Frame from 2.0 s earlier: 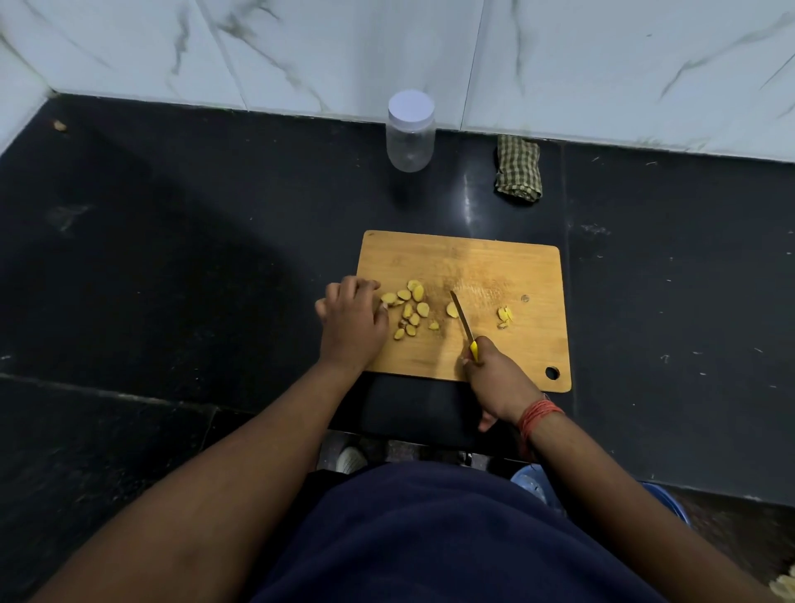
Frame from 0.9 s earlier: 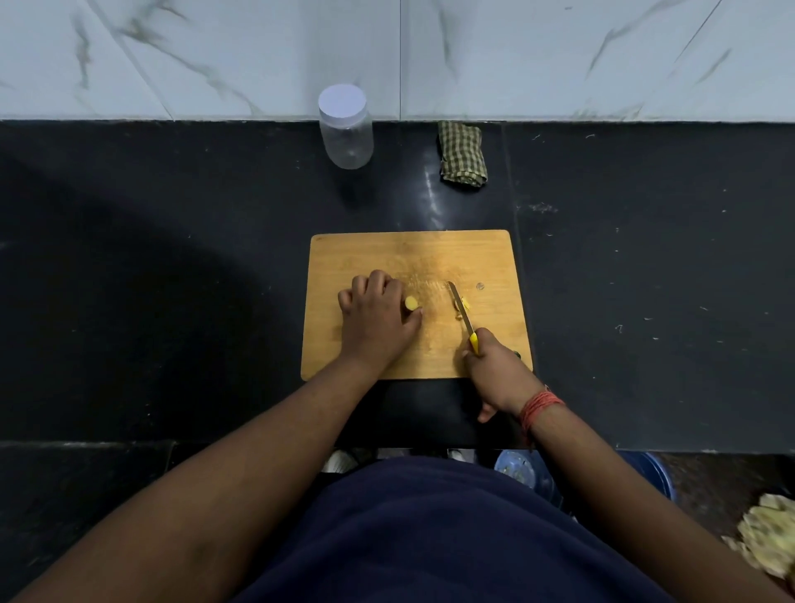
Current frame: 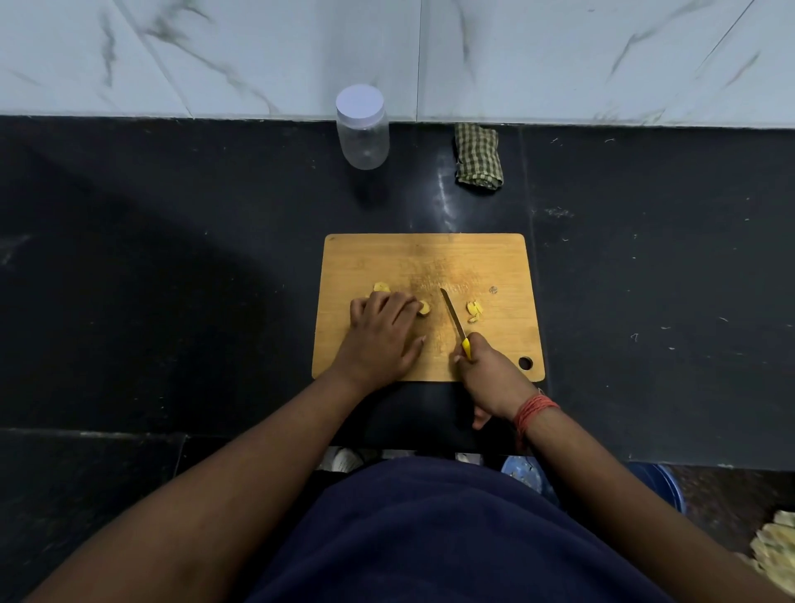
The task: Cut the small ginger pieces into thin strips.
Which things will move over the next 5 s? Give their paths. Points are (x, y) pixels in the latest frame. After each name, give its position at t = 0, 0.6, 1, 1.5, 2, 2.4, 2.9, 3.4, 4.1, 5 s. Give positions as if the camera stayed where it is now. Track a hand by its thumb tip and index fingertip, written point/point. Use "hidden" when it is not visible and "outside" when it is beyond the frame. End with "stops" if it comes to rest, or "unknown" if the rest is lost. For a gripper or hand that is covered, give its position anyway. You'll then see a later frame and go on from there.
yellow-handled knife: (463, 338) (440, 333) (442, 339) (462, 358) (441, 339) (444, 356) (456, 350) (438, 343) (450, 375) (446, 349)
left hand: (423, 335)/(414, 304) (416, 331)/(419, 311) (414, 318)/(418, 313) (420, 318)/(420, 315) (415, 321)/(419, 314) (417, 323)/(420, 314) (413, 329)/(419, 315) (412, 339)/(418, 315) (412, 337)/(415, 317) (408, 342)/(415, 315)
right hand: (456, 352)/(458, 355) (445, 353)/(438, 350) (448, 369)/(436, 358) (461, 380)/(455, 363) (444, 363)/(434, 354) (448, 383)/(435, 375) (455, 367)/(448, 362) (437, 366)/(432, 362) (452, 394)/(449, 391) (445, 369)/(439, 359)

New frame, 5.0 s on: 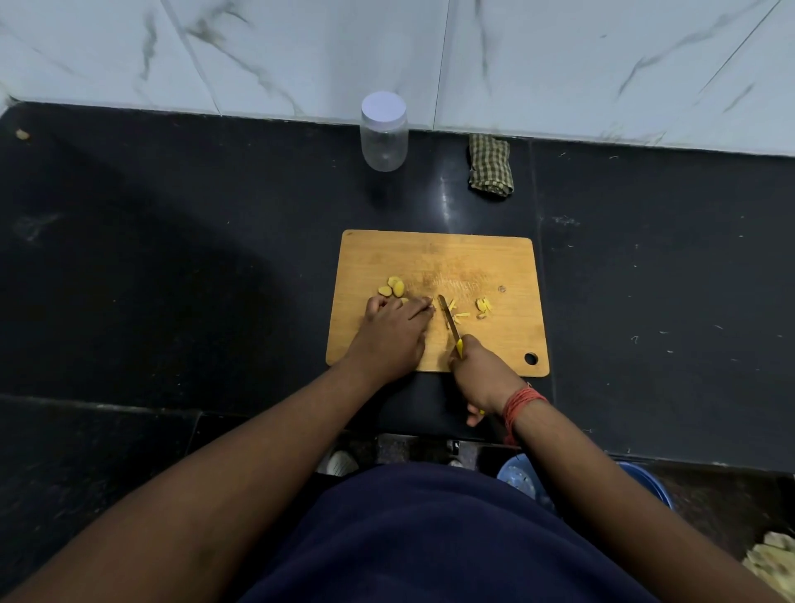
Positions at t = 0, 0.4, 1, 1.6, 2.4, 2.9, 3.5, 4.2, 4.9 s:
yellow-handled knife: (457, 339) (448, 333) (445, 333) (454, 358) (469, 343) (459, 345) (472, 340) (457, 337) (446, 330)
right hand: (455, 358)/(450, 350) (442, 352)/(442, 351) (445, 350)/(439, 352) (453, 375)/(445, 377) (465, 360)/(461, 350) (454, 359)/(454, 361) (467, 352)/(466, 354) (455, 350)/(452, 347) (442, 344)/(441, 346)

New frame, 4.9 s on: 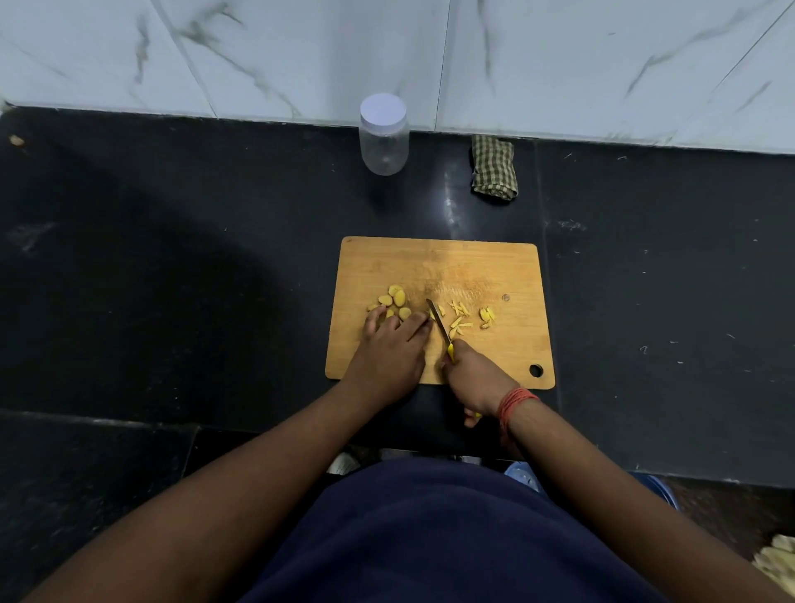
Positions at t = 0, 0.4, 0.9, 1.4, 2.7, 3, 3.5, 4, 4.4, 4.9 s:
yellow-handled knife: (448, 342) (448, 349) (462, 379) (461, 363) (460, 358) (462, 359) (463, 357) (466, 351) (466, 349) (464, 344)
round ginger slice: (405, 312) (405, 312) (405, 312) (405, 312) (405, 312) (405, 312) (412, 314) (416, 315) (419, 316) (423, 317)
left hand: (421, 348)/(425, 321) (420, 348)/(423, 320) (419, 350)/(424, 318) (417, 353)/(423, 320) (399, 328)/(391, 311) (406, 320)/(394, 307) (415, 318)/(408, 303) (423, 318)/(424, 311) (431, 317)/(429, 311) (422, 325)/(415, 311)
right hand: (444, 357)/(443, 358) (453, 371)/(437, 361) (464, 395)/(459, 385) (460, 379)/(456, 372) (454, 373)/(453, 374) (455, 373)/(457, 375) (450, 360)/(456, 359) (467, 358)/(467, 358) stops

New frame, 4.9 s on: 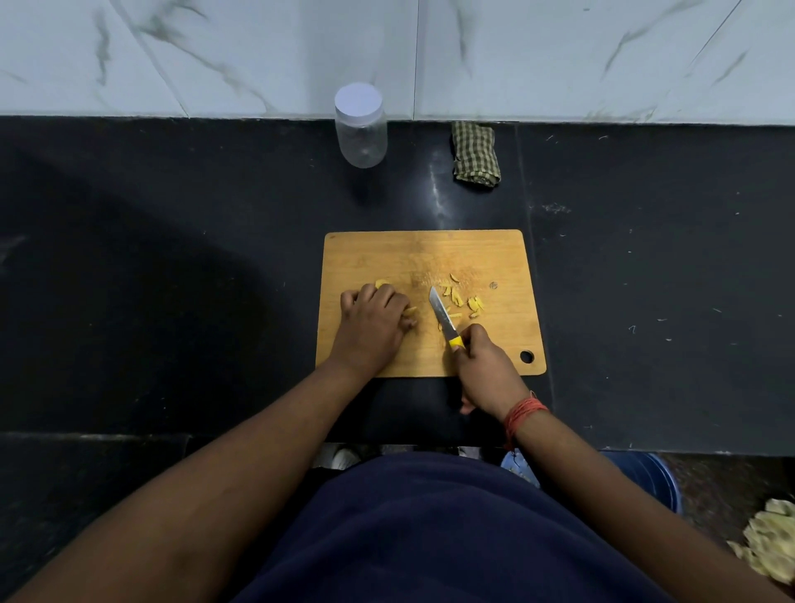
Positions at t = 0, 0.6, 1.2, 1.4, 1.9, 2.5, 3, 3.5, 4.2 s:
yellow-handled knife: (453, 336) (451, 330) (437, 329) (441, 329) (452, 328) (456, 338) (447, 341) (449, 336) (454, 338)
small ginger slice: (386, 317) (386, 317) (386, 317) (385, 316) (409, 305) (413, 309) (414, 309) hidden hidden
left hand: (411, 318)/(403, 305) (407, 315)/(412, 302) (387, 322)/(380, 305) (391, 319)/(381, 307) (411, 306)/(410, 295) (417, 311)/(411, 288) (415, 312)/(413, 301) (412, 310)/(407, 307) (420, 297)/(415, 287)
right hand: (456, 344)/(457, 344) (455, 339)/(455, 337) (439, 337)/(443, 338) (443, 335)/(445, 335) (454, 334)/(458, 336) (459, 345)/(458, 344) (450, 350)/(451, 347) (451, 344)/(454, 343) (456, 348)/(459, 349)

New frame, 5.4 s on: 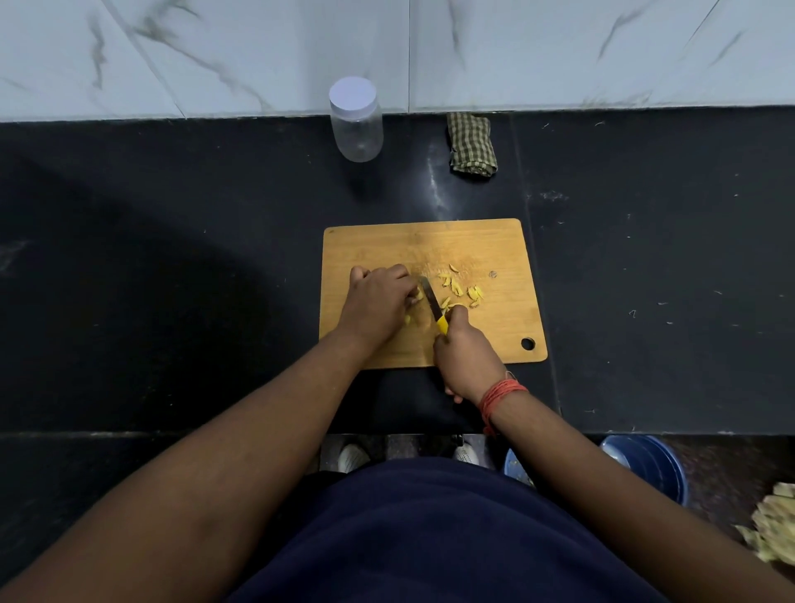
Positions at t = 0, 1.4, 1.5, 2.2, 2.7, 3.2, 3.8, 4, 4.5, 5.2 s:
yellow-handled knife: (440, 318) (443, 327) (437, 326) (433, 342) (441, 326) (429, 321) (427, 327) (431, 340) (436, 331) (440, 338)
left hand: (410, 293)/(412, 292) (409, 297)/(411, 296) (408, 297)/(410, 296) (403, 298)/(411, 300) (405, 298)/(410, 301) (405, 299)/(408, 300) (402, 299)/(408, 298) (403, 299)/(407, 296) (396, 302)/(395, 298) (367, 303)/(359, 292)
right hand: (446, 336)/(443, 322) (452, 353)/(443, 344) (449, 351)/(438, 343) (441, 373)/(438, 356) (449, 352)/(440, 345) (439, 347)/(430, 334) (427, 355)/(428, 339) (435, 368)/(437, 356) (446, 353)/(437, 348) (447, 360)/(442, 347)

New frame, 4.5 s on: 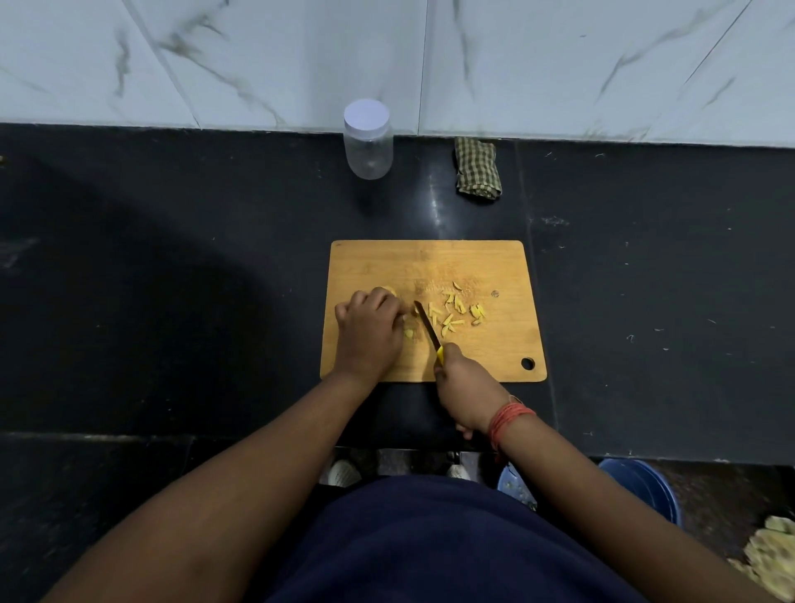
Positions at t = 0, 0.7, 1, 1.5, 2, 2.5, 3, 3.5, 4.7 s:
yellow-handled knife: (439, 347) (441, 354) (449, 351) (457, 346) (449, 331) (448, 326) (461, 329) (460, 336) (437, 330)
oval ginger slice: hidden (391, 298) (392, 299) (416, 306) (415, 307) (415, 307) (415, 306) (415, 307) hidden
left hand: (400, 317)/(399, 313) (371, 316)/(364, 305) (394, 307)/(389, 289) (421, 311)/(409, 294) (348, 295)/(346, 289) (384, 302)/(375, 291) (414, 310)/(413, 293) (417, 311)/(417, 294) (415, 312)/(412, 307)
right hand: (448, 370)/(439, 364) (448, 376)/(443, 364) (451, 371)/(446, 363) (457, 363)/(454, 354) (446, 346)/(446, 348) (444, 342)/(445, 344) (457, 345)/(456, 342) (458, 353)/(457, 354) (440, 351)/(436, 338)

